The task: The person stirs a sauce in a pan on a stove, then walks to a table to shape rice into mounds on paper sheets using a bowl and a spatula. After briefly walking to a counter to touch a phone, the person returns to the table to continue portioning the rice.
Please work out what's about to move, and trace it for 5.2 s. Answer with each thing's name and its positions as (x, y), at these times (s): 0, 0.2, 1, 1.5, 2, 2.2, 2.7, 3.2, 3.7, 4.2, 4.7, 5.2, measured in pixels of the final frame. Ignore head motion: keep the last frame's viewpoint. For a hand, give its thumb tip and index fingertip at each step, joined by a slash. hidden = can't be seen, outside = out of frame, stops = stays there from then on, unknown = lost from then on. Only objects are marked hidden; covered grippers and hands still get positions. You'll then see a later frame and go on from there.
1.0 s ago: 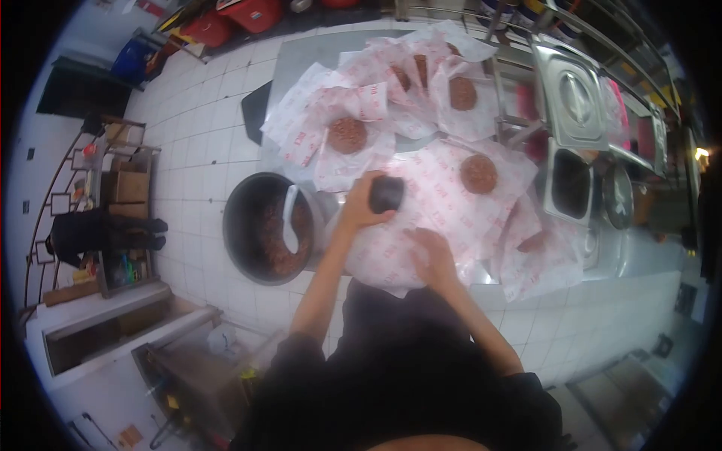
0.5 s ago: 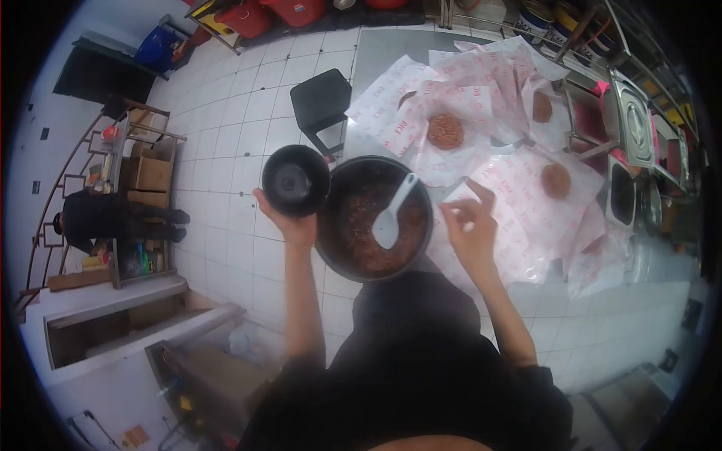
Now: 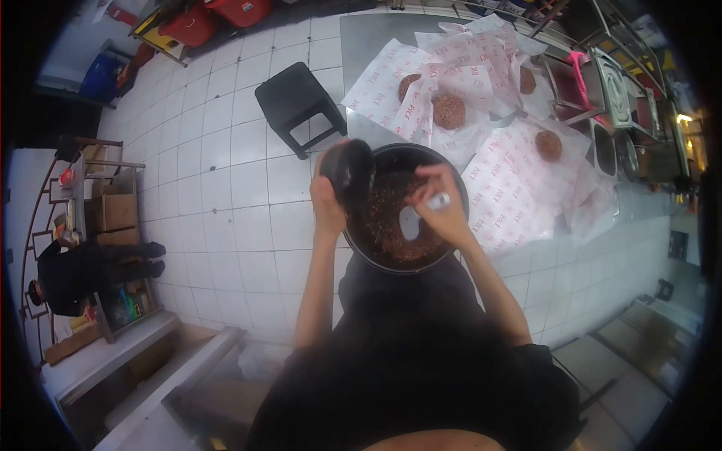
small black bowl: (350, 173) (379, 141) (370, 180) (395, 203) (399, 218) (400, 219) (400, 194) (396, 219) (401, 204) (398, 186) (396, 220) (401, 205)
white rice spatula: (419, 215) (440, 228) (416, 209) (437, 190) (454, 223) (450, 213) (472, 185) (427, 190) (437, 188) (436, 199) (423, 202) (452, 209)
left hand: (327, 177)/(342, 147) (334, 118)/(366, 122) (352, 184)/(362, 160) (408, 216)/(386, 188) (424, 218)/(397, 211) (423, 215)/(403, 212) (386, 156)/(404, 167) (397, 183)/(416, 192) (402, 169)/(415, 179) (378, 154)/(401, 160) (395, 191)/(408, 198) (383, 169)/(398, 178)
right hand: (414, 198)/(421, 168) (425, 228)/(417, 213) (415, 205)/(402, 199) (437, 178)/(429, 168) (447, 205)/(442, 195) (442, 195)/(442, 185) (521, 134)/(511, 110) (443, 128)/(465, 115) (454, 138)/(478, 122) (446, 166)/(462, 156) (424, 155)/(447, 145) (486, 167)/(496, 157)

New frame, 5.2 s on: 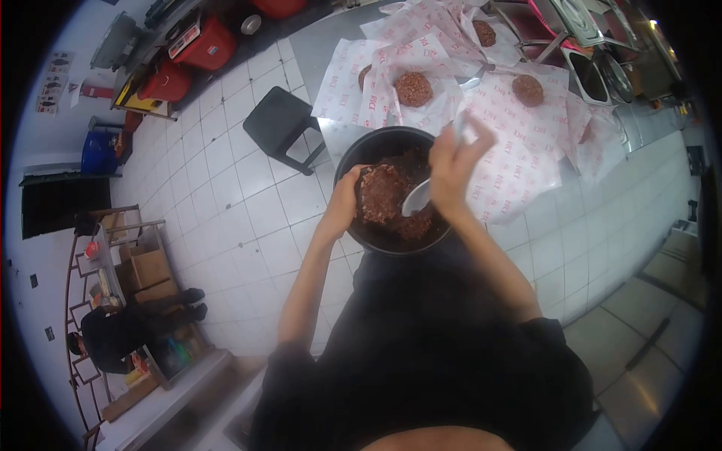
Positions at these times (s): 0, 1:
small black bowl: (380, 194) (516, 160)
left hand: (351, 166)/(372, 169) (525, 164)/(521, 144)
right hand: (443, 131)/(454, 118) (538, 152)/(553, 133)

